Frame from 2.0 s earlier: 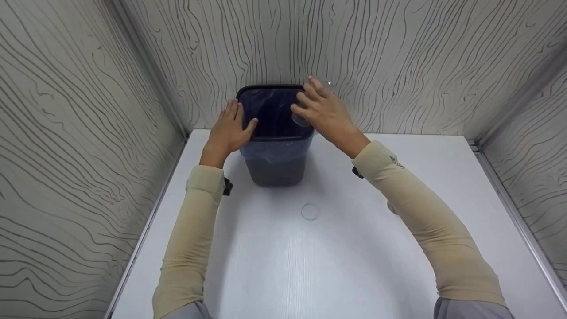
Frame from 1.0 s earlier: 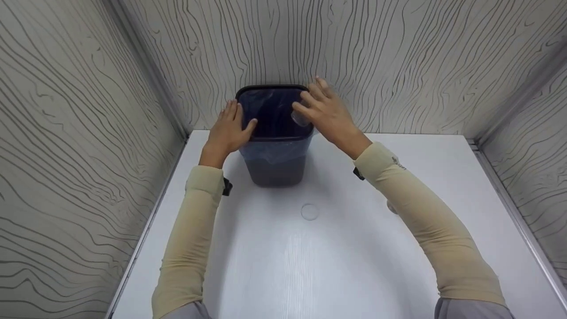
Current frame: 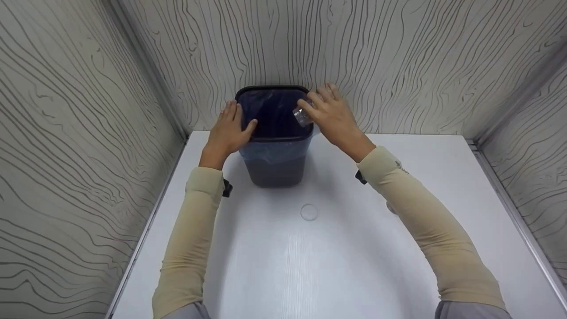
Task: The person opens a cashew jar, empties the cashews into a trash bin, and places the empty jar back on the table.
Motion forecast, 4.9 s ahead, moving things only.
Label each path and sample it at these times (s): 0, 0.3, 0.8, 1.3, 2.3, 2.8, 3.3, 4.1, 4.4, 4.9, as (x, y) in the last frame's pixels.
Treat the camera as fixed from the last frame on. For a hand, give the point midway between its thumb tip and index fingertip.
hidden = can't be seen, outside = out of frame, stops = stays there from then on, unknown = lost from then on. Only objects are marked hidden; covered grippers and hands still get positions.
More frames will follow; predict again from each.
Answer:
empty clear plastic jar: (313, 109) (315, 108) (316, 107) (319, 108) (325, 111) (330, 114) (333, 116) (338, 118) (342, 120) (346, 123)
right hand: (314, 116) (316, 115) (319, 109) (324, 111) (332, 117) (337, 121) (337, 123) (340, 125) (343, 126) (346, 132)

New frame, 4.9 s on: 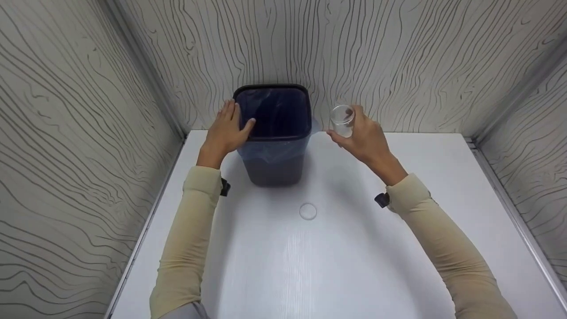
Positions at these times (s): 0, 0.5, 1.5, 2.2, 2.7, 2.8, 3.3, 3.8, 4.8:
empty clear plastic jar: (344, 121) (347, 125) (351, 135) (355, 143) (355, 147) (355, 148) (356, 152) (354, 156) (354, 165)
right hand: (344, 130) (348, 133) (353, 142) (355, 150) (356, 155) (356, 155) (357, 158) (355, 163) (356, 171)

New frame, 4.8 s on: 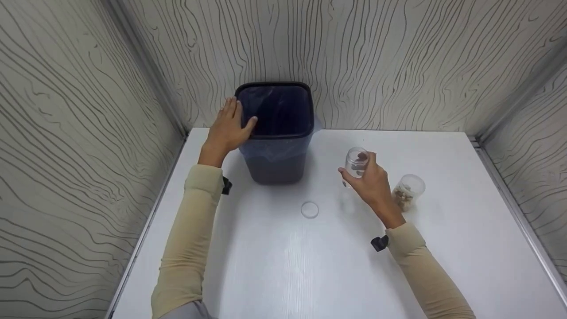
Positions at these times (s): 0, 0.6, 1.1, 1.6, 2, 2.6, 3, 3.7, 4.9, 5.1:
empty clear plastic jar: (356, 164) (355, 170) (354, 174) (352, 178) (350, 182) (348, 187) (348, 188) (346, 191) stops
right hand: (358, 170) (357, 175) (355, 180) (354, 184) (352, 188) (349, 192) (349, 194) (348, 196) stops

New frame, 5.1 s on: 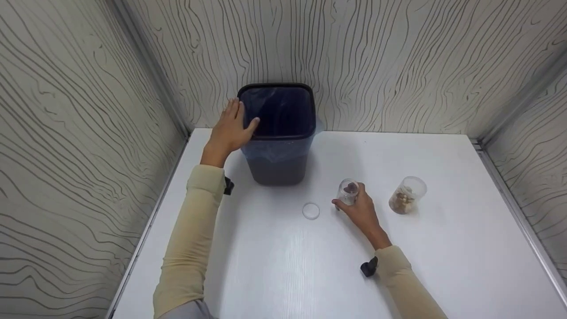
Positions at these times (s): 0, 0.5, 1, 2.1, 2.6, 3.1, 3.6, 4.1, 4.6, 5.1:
right hand: (349, 200) (349, 200) (349, 200) (351, 196) (358, 192) (366, 189) (374, 189) (384, 190) (395, 190) (407, 189)

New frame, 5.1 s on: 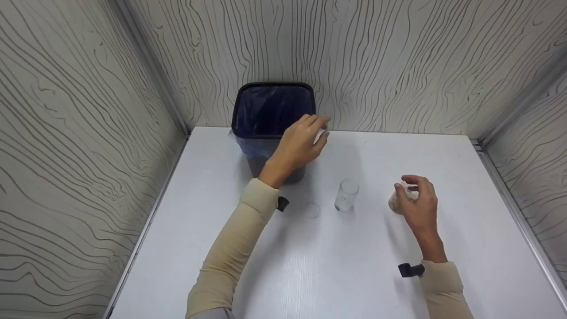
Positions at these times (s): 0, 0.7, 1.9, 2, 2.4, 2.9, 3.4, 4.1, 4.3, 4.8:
left hand: (335, 134) (355, 142) (385, 160) (387, 162) (396, 170) (405, 177) (411, 186) (414, 202) (412, 206) (411, 212)
right hand: (407, 189) (419, 189) (421, 194) (421, 194) (421, 195) (419, 197) (414, 196) (410, 200) stops

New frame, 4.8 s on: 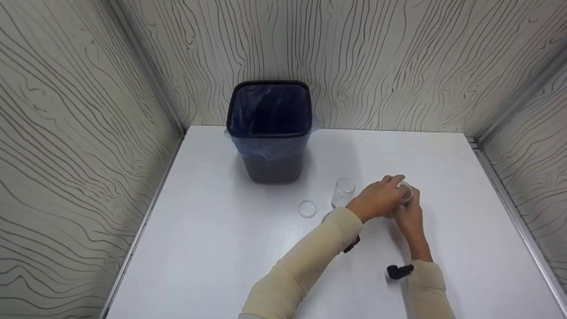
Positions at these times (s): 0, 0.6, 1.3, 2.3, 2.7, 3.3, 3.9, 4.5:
clear lidded jar of cashews: (402, 197) (401, 196) (399, 196) (395, 191) (393, 187) (389, 180) (382, 173) (372, 167)
left hand: (407, 210) (406, 205) (406, 200) (404, 192) (402, 189) (398, 181) (394, 176) (384, 169)
right hand: (405, 201) (404, 200) (403, 201) (399, 194) (397, 190) (392, 181) (383, 176) (373, 172)

